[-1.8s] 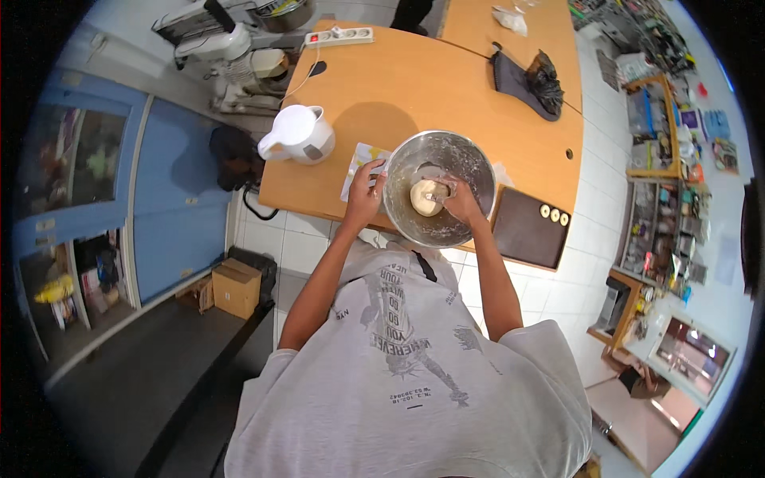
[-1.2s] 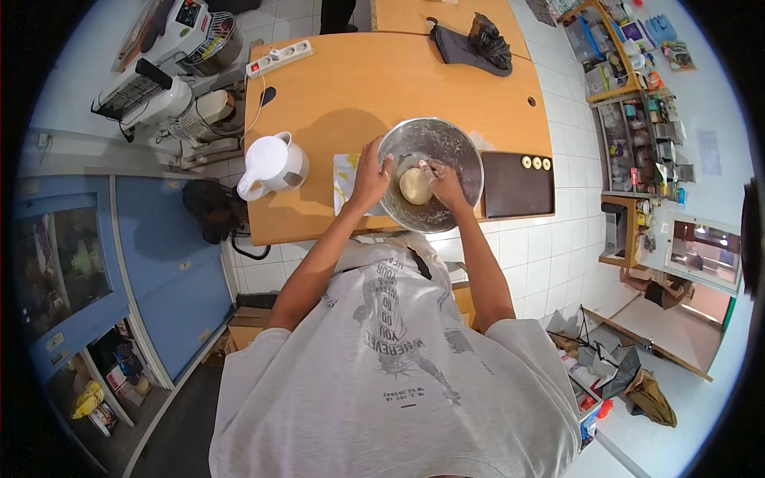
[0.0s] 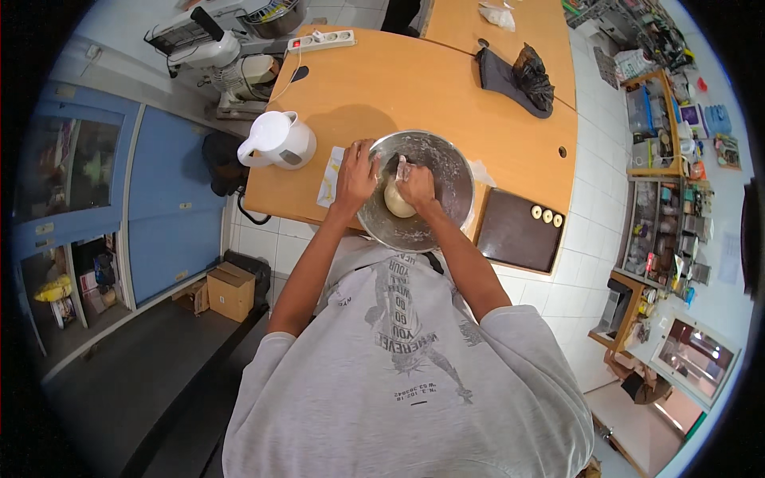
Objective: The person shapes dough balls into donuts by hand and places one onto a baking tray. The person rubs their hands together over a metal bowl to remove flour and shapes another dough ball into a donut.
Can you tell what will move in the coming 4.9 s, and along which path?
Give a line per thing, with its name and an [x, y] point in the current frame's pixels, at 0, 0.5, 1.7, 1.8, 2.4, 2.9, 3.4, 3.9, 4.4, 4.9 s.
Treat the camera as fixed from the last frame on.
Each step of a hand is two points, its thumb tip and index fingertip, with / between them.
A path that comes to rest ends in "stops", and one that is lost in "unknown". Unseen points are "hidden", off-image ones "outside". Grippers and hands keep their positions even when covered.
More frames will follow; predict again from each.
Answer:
left hand: [378, 157]/[373, 141] [407, 198]/[395, 165] [403, 207]/[404, 171] [404, 207]/[405, 172] [405, 208]/[405, 172] [404, 205]/[405, 172] [400, 203]/[404, 171] [399, 199]/[404, 170] [399, 200]/[410, 174] [397, 193]/[412, 173]
right hand: [396, 166]/[401, 174] [424, 191]/[416, 172] [428, 195]/[422, 183] [424, 197]/[418, 182] [417, 186]/[419, 178] [422, 198]/[415, 179] [417, 195]/[418, 183] [416, 191]/[416, 191] [414, 187]/[417, 177] [418, 195]/[416, 184]

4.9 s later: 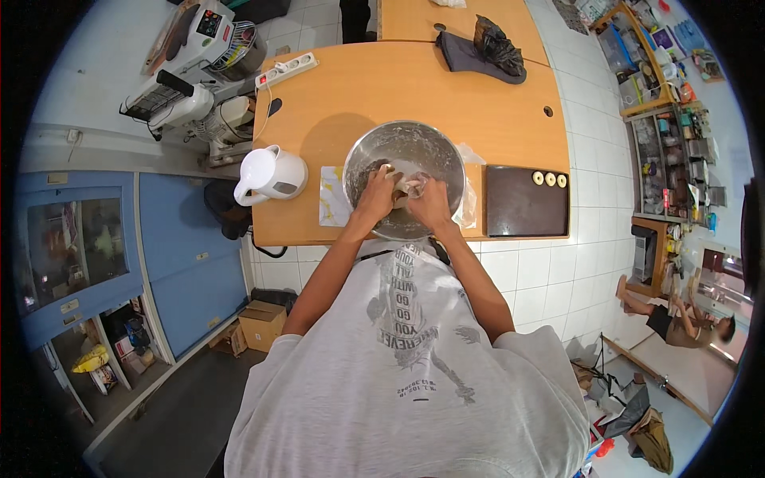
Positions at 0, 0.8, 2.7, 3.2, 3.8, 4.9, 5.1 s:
small piece of dough: [411, 186] [416, 192] [390, 198] [377, 215] [387, 203] hidden hidden
left hand: [394, 195]/[403, 173] [399, 196]/[403, 173] [383, 190]/[394, 188] [366, 211]/[379, 209] [381, 194]/[382, 188] [414, 173]/[438, 170] [373, 148]/[406, 144]
right hand: [413, 193]/[409, 182] [417, 196]/[420, 173] [397, 209]/[397, 191] [384, 228]/[384, 211] [392, 219]/[397, 194] [417, 182]/[426, 149] [383, 196]/[390, 163]

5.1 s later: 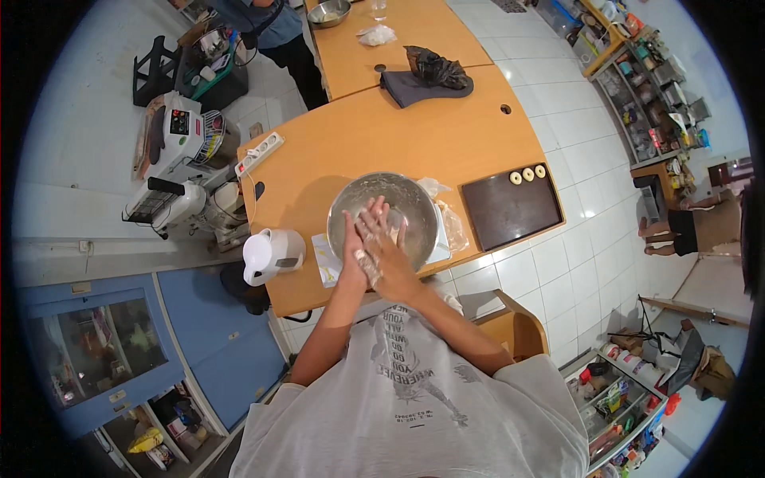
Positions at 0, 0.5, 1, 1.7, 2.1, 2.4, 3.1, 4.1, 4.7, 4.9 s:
small piece of dough: hidden hidden [336, 240] [347, 252] [330, 257] hidden hidden hidden hidden hidden
left hand: [343, 213]/[373, 198] [336, 225]/[365, 222] [323, 216]/[351, 214] [321, 230]/[365, 227] [324, 227]/[348, 208] [334, 234]/[365, 220] [321, 233]/[339, 203] [302, 258]/[325, 217] [293, 230]/[325, 198] [319, 253]/[351, 229]
right hand: [361, 253]/[359, 222] [355, 263]/[349, 245] [355, 260]/[347, 239] [354, 257]/[343, 248] [329, 273]/[329, 248] [330, 252]/[348, 215] [319, 273]/[322, 238] [321, 268]/[323, 230] [306, 281]/[301, 247] [325, 261]/[324, 220]

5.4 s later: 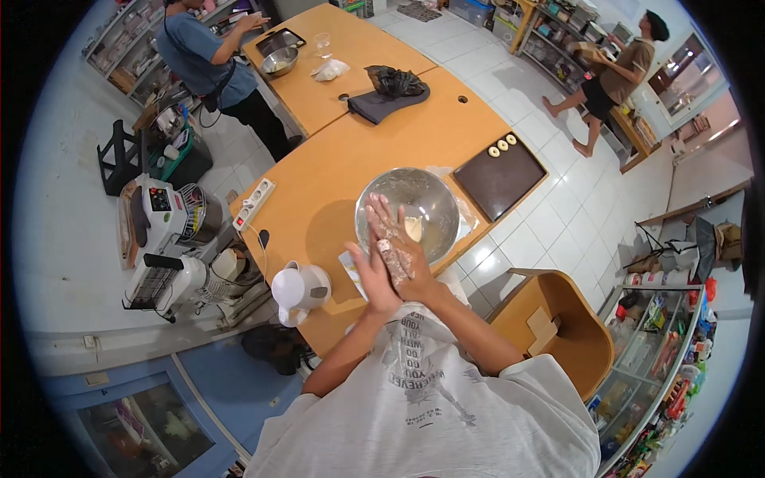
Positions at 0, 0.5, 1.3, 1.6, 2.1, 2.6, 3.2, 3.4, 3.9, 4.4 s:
left hand: [351, 241]/[371, 202] [339, 238]/[363, 194] [359, 256]/[378, 210] [341, 245]/[359, 202] [364, 253]/[383, 218] [350, 249]/[373, 207] [321, 222]/[344, 184] [356, 240]/[377, 204] [365, 237]/[388, 209] [357, 220]/[377, 188]
right hand: [381, 248]/[370, 213] [382, 258]/[372, 220] [386, 246]/[373, 210] [373, 271]/[356, 235] [385, 246]/[370, 216] [380, 246]/[368, 213] [372, 271]/[358, 240] [383, 251]/[368, 222] [388, 236]/[376, 207] [382, 247]/[371, 215]

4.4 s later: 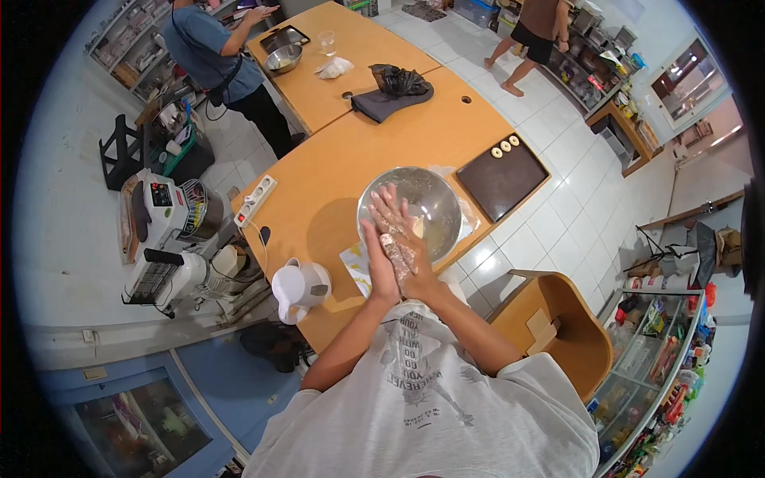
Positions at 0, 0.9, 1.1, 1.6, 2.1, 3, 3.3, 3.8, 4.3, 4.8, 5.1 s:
left hand: [359, 218]/[379, 187] [389, 193]/[395, 177] [375, 183]/[384, 170] [373, 186]/[384, 174] [378, 197]/[386, 192] [382, 205]/[391, 188] [371, 200]/[377, 184] [368, 200]/[371, 184] [383, 206]/[378, 193] [369, 201]/[366, 190] [387, 200]/[385, 184]
right hand: [383, 246]/[373, 213] [399, 215]/[393, 189] [392, 227]/[387, 201] [389, 225]/[384, 202] [394, 226]/[390, 208] [396, 232]/[388, 211] [398, 231]/[383, 211] [406, 231]/[388, 214] [410, 218]/[390, 202] [395, 214]/[377, 196] [403, 204]/[385, 190]

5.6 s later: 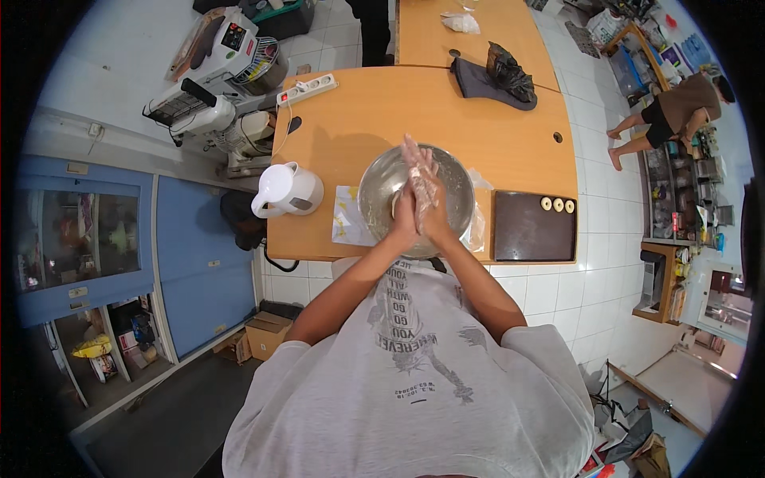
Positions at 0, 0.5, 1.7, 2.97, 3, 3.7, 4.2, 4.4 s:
left hand: [407, 169]/[422, 152] [410, 173]/[420, 157] [397, 162]/[414, 150] [401, 167]/[421, 157] [399, 168]/[421, 157] [408, 177]/[429, 169] [398, 167]/[423, 161] [386, 152]/[413, 146]
right hand: [410, 178]/[406, 149] [415, 176]/[414, 149] [400, 202]/[399, 171] [406, 191]/[403, 159] [403, 194]/[399, 162] [415, 173]/[410, 149] [407, 168]/[405, 142] [399, 172]/[396, 149]

